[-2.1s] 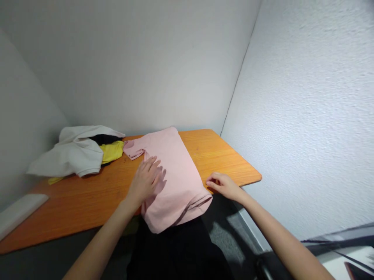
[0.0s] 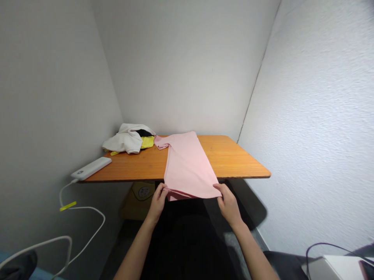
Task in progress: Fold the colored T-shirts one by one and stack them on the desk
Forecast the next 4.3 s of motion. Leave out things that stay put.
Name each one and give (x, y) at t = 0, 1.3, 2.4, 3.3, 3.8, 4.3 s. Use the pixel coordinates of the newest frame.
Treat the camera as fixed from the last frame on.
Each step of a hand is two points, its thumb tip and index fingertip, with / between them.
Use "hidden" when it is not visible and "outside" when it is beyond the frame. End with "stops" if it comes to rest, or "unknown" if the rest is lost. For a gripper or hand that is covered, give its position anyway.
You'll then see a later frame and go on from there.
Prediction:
pink T-shirt: (188, 165) (187, 165) (184, 164) (183, 162) stops
left hand: (168, 189)/(167, 193) (166, 188)/(166, 193) (169, 152)/(167, 153) unknown
right hand: (221, 196)/(215, 188) (213, 188)/(216, 187) (188, 147)/(193, 142) (171, 147)/(175, 140) unknown

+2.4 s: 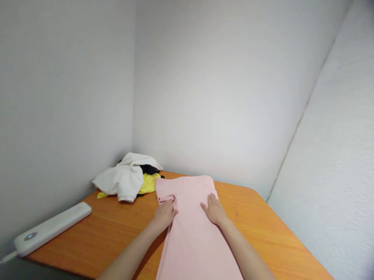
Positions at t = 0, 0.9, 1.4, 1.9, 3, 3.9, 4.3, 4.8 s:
pink T-shirt: (192, 229) (193, 226) (194, 225) (189, 224) (196, 247) stops
right hand: (203, 205)/(209, 196) (178, 200)/(185, 187) unknown

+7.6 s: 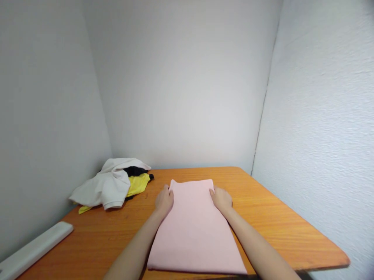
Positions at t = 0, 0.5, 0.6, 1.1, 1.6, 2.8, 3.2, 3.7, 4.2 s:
pink T-shirt: (194, 226) (193, 225) (193, 227) (193, 227) (193, 227) (191, 226) (192, 226) (201, 249) (205, 248)
left hand: (170, 192)/(170, 191) (168, 191)/(164, 186) (172, 191)/(169, 183) (189, 206)/(186, 194) (189, 207)/(184, 196) (154, 273)/outside (149, 276)/outside (171, 217)/(167, 207) (183, 204)/(179, 196)
right hand: (211, 190)/(214, 193) (211, 191)/(214, 194) (211, 191)/(214, 194) (189, 207)/(194, 193) (191, 205)/(193, 193) (248, 267)/(251, 273) (248, 264)/(250, 273) (270, 274)/(277, 279) (253, 278)/outside

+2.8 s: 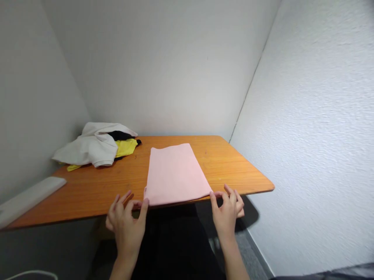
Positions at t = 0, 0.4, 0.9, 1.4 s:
pink T-shirt: (175, 174) (176, 175) (182, 187) (185, 188)
left hand: (146, 200)/(142, 207) (143, 203)/(142, 212) (158, 168)/(155, 162) (169, 160)/(166, 155)
right hand: (213, 193)/(215, 196) (213, 192)/(214, 196) (226, 194)/(230, 198) (215, 197)/(210, 207)

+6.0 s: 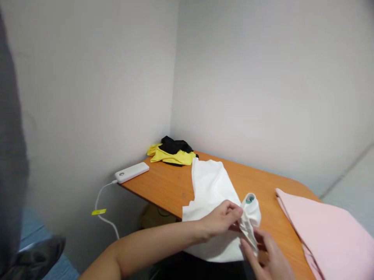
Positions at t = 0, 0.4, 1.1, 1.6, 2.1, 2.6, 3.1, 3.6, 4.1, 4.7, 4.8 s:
white T-shirt: (217, 206) (210, 203) (223, 205) (263, 172) (242, 189) (211, 205) stops
left hand: (245, 212)/(238, 215) (249, 231)/(242, 225) (204, 168)/(203, 170) (200, 97)/(193, 91) (209, 91)/(200, 85) (185, 149)/(186, 149) (180, 153)/(180, 151) (187, 148)/(186, 148) (201, 170)/(198, 164) (198, 169)/(196, 162) (198, 169)/(196, 162)
right hand: (245, 245)/(248, 233) (245, 232)/(238, 222) (303, 219)/(293, 222) outside outside (238, 182)/(240, 176) (231, 196)/(236, 187) (230, 194)/(235, 186) (229, 182)/(236, 177) (216, 169)/(219, 166) (217, 169)/(220, 165)

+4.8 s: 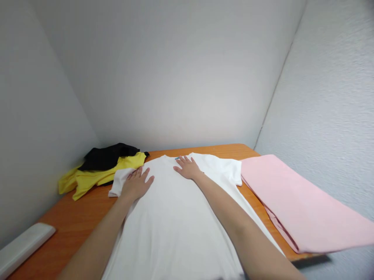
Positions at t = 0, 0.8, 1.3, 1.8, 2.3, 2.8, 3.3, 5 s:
white T-shirt: (175, 216) (175, 216) (175, 216) (175, 216) (175, 216) (175, 216) (188, 220) hidden
left hand: (152, 178)/(147, 169) (152, 177)/(149, 170) (151, 206)/(149, 192) (143, 241)/(137, 215) outside/(249, 276) unknown
right hand: (174, 167)/(177, 159) (204, 178)/(210, 166) (211, 197)/(214, 179) unknown

